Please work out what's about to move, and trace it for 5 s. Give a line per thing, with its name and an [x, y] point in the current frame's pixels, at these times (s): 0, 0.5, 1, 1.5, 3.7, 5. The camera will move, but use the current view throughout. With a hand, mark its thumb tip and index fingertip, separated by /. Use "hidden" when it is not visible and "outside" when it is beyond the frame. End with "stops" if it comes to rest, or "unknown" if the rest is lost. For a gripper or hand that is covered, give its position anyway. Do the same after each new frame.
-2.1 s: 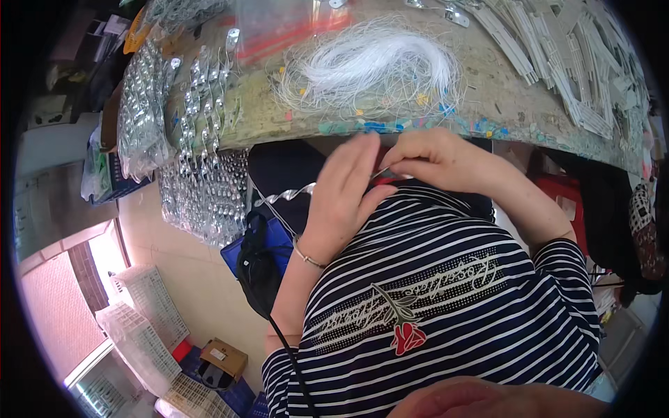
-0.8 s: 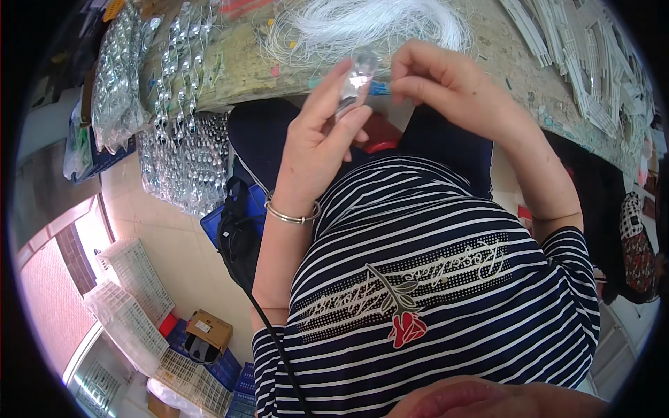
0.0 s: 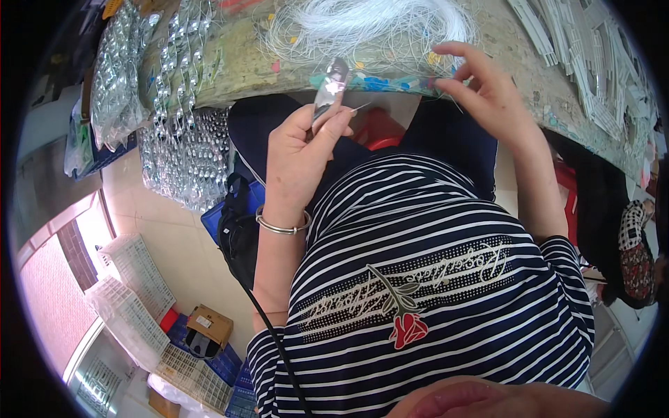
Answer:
twisted silver spiral strip: [328, 96] [332, 100] [350, 95] [353, 99] [359, 141] [342, 150]
thin white string: [402, 94] [367, 107] [371, 86] [360, 93] [366, 103] [361, 130]
left hand: [345, 115]/[347, 113] [349, 118]/[355, 118] [350, 123]/[356, 101] [352, 129]/[351, 94] [362, 151]/[367, 103] [342, 139]/[344, 133]
right hand: [447, 81]/[441, 55] [386, 113]/[382, 117] [388, 99]/[382, 104] [377, 106]/[369, 108] [379, 112]/[381, 105] [387, 113]/[380, 112]

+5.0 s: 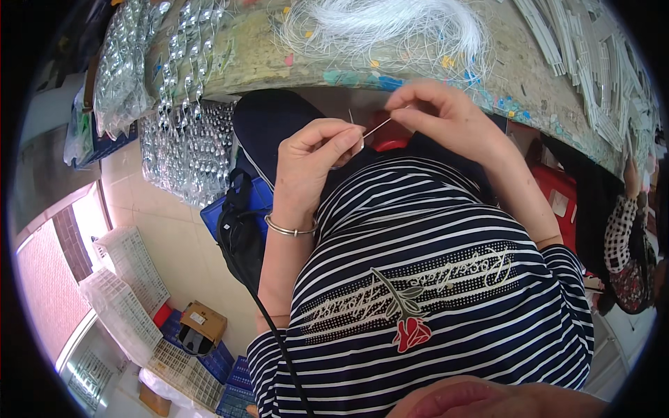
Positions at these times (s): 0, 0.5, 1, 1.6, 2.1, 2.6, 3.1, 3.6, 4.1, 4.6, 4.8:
twisted silver spiral strip: [354, 147] [330, 161] [278, 211] [277, 213] [277, 211] [278, 210] [276, 212] [284, 205] [283, 209] [276, 211] [275, 209]
thin white string: [375, 127] [394, 113] [392, 105] [406, 97] [403, 111] [389, 123] [394, 106] [392, 101] [389, 103] [391, 108] [396, 105]
left hand: [355, 135]/[357, 130] [348, 129]/[351, 121] [372, 123]/[376, 117] [372, 130]/[376, 125] [375, 129]/[380, 124] [377, 132]/[381, 128] [376, 135]/[383, 127] [384, 113]/[387, 100] [375, 118]/[378, 111] [377, 123]/[380, 117] [370, 123]/[373, 114]
right hand: [401, 113]/[394, 111] [446, 94]/[442, 91] [421, 96]/[418, 90] [445, 63]/[436, 63] [436, 53]/[418, 62] [391, 108]/[386, 106] [401, 92]/[395, 95] [401, 95]/[395, 95] [413, 87]/[393, 93] [406, 99]/[405, 98] [420, 91]/[421, 92]

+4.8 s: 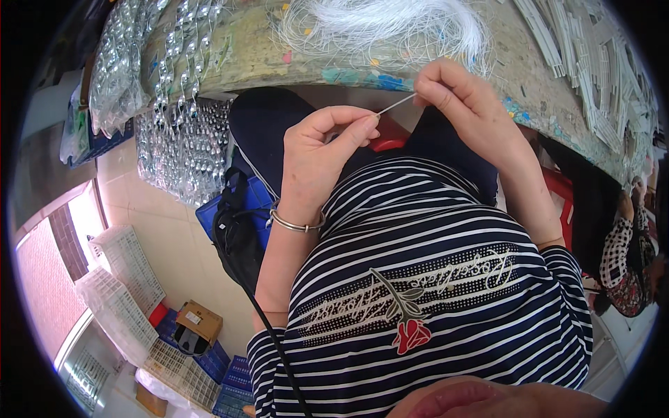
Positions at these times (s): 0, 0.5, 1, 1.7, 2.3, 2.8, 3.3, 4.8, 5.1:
twisted silver spiral strip: [272, 210] [281, 205] [282, 205] [282, 204] [288, 200] [290, 194] [283, 204] [355, 154] [298, 147]
thin white string: [396, 104] [381, 106] [373, 100] [376, 107] [373, 110] [373, 108] [373, 108] [442, 79] hidden
left hand: [370, 122]/[372, 113] [372, 119]/[376, 109] [369, 116]/[372, 111] [374, 121]/[378, 117] [375, 124]/[379, 116] [374, 120]/[373, 116] [371, 121]/[373, 115] [345, 179]/[349, 154] [291, 158]/[297, 153]
right hand: [421, 91]/[421, 91] [400, 117]/[395, 110] [395, 113]/[395, 109] [385, 95]/[379, 100] [393, 118]/[390, 107] [387, 114]/[391, 108] [386, 112]/[383, 111] [480, 21]/[474, 27] [483, 11]/[474, 17]

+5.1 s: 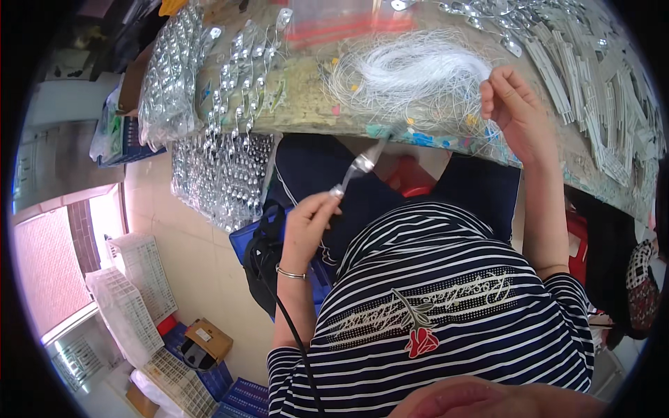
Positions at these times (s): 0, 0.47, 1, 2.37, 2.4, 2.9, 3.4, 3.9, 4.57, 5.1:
twisted silver spiral strip: [339, 190] [227, 85] [223, 104] stops
twisted silver spiral strip: [476, 22] [476, 22] [478, 23] [379, 160] [379, 161] [386, 164] [409, 169] [360, 162] [392, 165] [389, 156]
thin white string: hidden hidden hidden [423, 116] [425, 114] [524, 102] [424, 176] [432, 153] [410, 178] [417, 149]
left hand: [332, 199]/[337, 196] [237, 104]/[227, 91] [273, 128]/[266, 106] [382, 175]/[386, 167] [381, 174]/[386, 167] [389, 181]/[392, 172] [413, 186]/[418, 176] [376, 171]/[379, 168] [402, 178]/[402, 176] [392, 171]/[394, 152]
right hand: [499, 77]/[491, 82] [483, 88]/[470, 89] [507, 44]/[508, 35] [429, 121]/[432, 115] [432, 119]/[435, 114] [557, 82]/[548, 77] [435, 165]/[433, 168] [485, 137]/[481, 140] [422, 185]/[412, 166] [435, 159]/[431, 162]

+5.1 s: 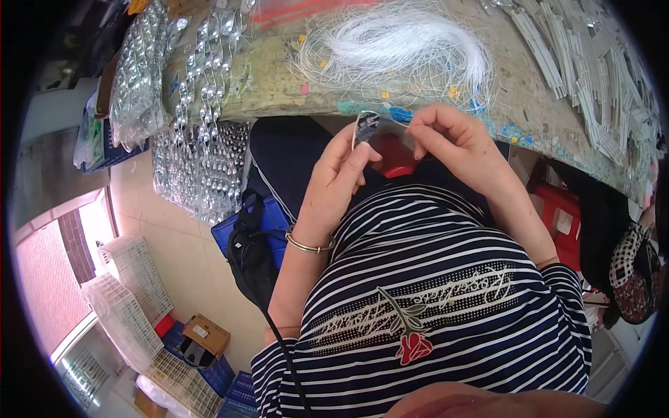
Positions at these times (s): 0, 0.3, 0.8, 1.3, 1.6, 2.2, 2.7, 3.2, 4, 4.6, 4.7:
twisted silver spiral strip: [363, 133] [371, 135] [373, 138] [368, 136] [371, 141] [373, 141] [371, 142] [372, 142] [373, 145] [380, 150] [380, 150]
thin white string: [395, 123] [391, 126] [389, 131] [396, 129] [400, 129] [400, 132] [397, 136] [399, 132] [402, 129] [390, 140] [390, 141]
left hand: [368, 149]/[370, 128] [378, 155]/[373, 126] [380, 157]/[376, 128] [374, 156]/[370, 130] [375, 158]/[373, 135] [376, 160]/[377, 139] [374, 159]/[376, 140] [374, 160]/[376, 141] [374, 163]/[376, 144] [378, 166]/[382, 144] [379, 167]/[382, 143]
right hand: [416, 133]/[411, 137] [409, 136]/[406, 140] [410, 142]/[405, 145] [419, 138]/[414, 139] [421, 136]/[417, 137] [419, 141]/[413, 141] [414, 146]/[410, 147] [417, 140]/[413, 140] [420, 138]/[416, 137] [405, 148]/[403, 147] [404, 148]/[403, 148]

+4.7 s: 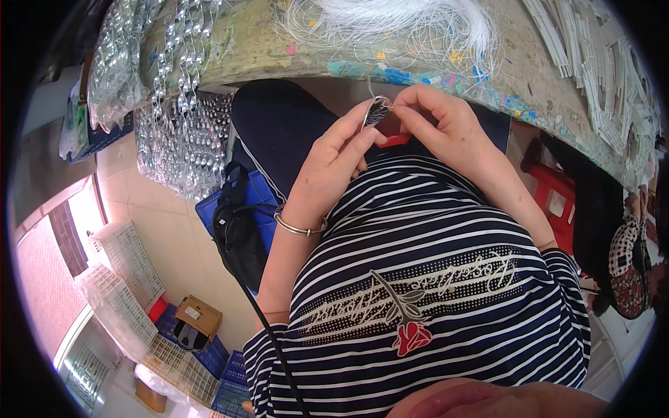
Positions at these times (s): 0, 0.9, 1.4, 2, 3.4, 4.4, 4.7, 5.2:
twisted silver spiral strip: [373, 115] [361, 139] [366, 140] hidden [282, 215] [281, 217] [280, 219] [282, 211]
thin white string: [385, 104] [382, 115] [384, 127] [403, 109] [405, 107] [393, 124] [395, 113] [393, 105]
left hand: [372, 133]/[375, 108] [379, 145]/[383, 114] [370, 129]/[375, 122] [362, 130]/[367, 123] [390, 129]/[396, 127] [390, 137]/[395, 133] [388, 129]/[392, 119] [382, 119]/[387, 113]
right hand: [401, 113]/[399, 113] [390, 105]/[382, 112] [390, 114]/[381, 117] [447, 99]/[443, 98] [430, 65]/[413, 74] [399, 114]/[393, 114] [408, 99]/[403, 103] [417, 91]/[400, 94]

